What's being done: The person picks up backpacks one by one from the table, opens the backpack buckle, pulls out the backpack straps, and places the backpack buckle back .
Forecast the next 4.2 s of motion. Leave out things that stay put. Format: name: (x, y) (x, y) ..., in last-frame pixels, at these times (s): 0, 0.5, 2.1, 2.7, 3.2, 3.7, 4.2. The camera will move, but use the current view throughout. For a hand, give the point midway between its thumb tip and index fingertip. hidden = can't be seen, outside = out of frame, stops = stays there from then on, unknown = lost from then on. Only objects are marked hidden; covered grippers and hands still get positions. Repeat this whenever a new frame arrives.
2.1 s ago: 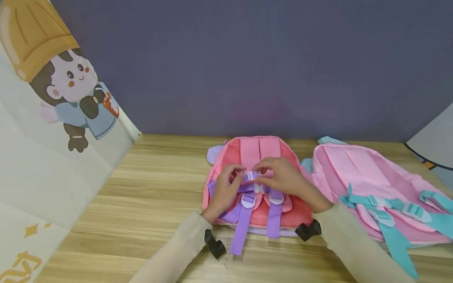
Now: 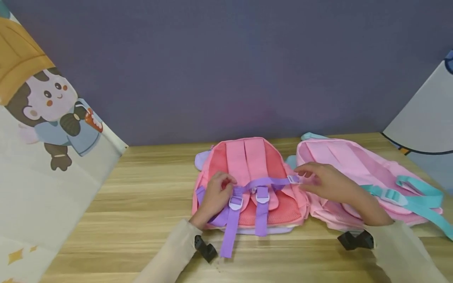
coral pink backpack with purple straps: (249, 186) (249, 186) (246, 187) (230, 185) (212, 186) (197, 189) (185, 189)
light pink backpack with teal straps: (360, 185) (360, 185) hidden (334, 186) (317, 187) (298, 193) (284, 194)
left hand: (235, 185) (236, 186) (280, 184) (290, 193) (290, 194) (276, 198) (261, 203)
right hand: (301, 181) (347, 162) unknown

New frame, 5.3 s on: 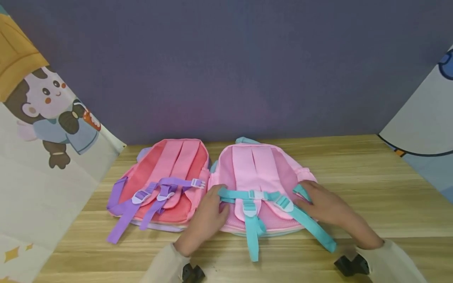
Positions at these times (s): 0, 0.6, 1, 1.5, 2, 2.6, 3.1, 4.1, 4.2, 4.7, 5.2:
left hand: (229, 198) (226, 190) (221, 189) (223, 196) (243, 195) (253, 193) (254, 194) stops
right hand: (299, 195) (299, 192) (298, 193) (298, 192) (287, 184) (263, 190) (261, 196) (262, 198) stops

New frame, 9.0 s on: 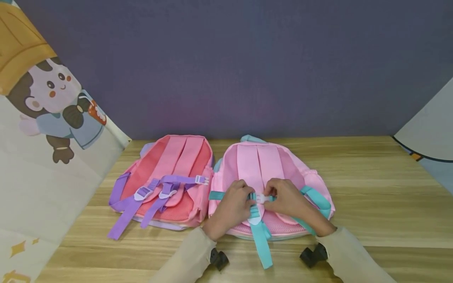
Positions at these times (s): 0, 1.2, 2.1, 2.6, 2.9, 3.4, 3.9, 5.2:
right hand: (269, 203) (271, 202) (272, 202) (271, 201) (264, 198) (257, 201) (257, 198) (257, 194)

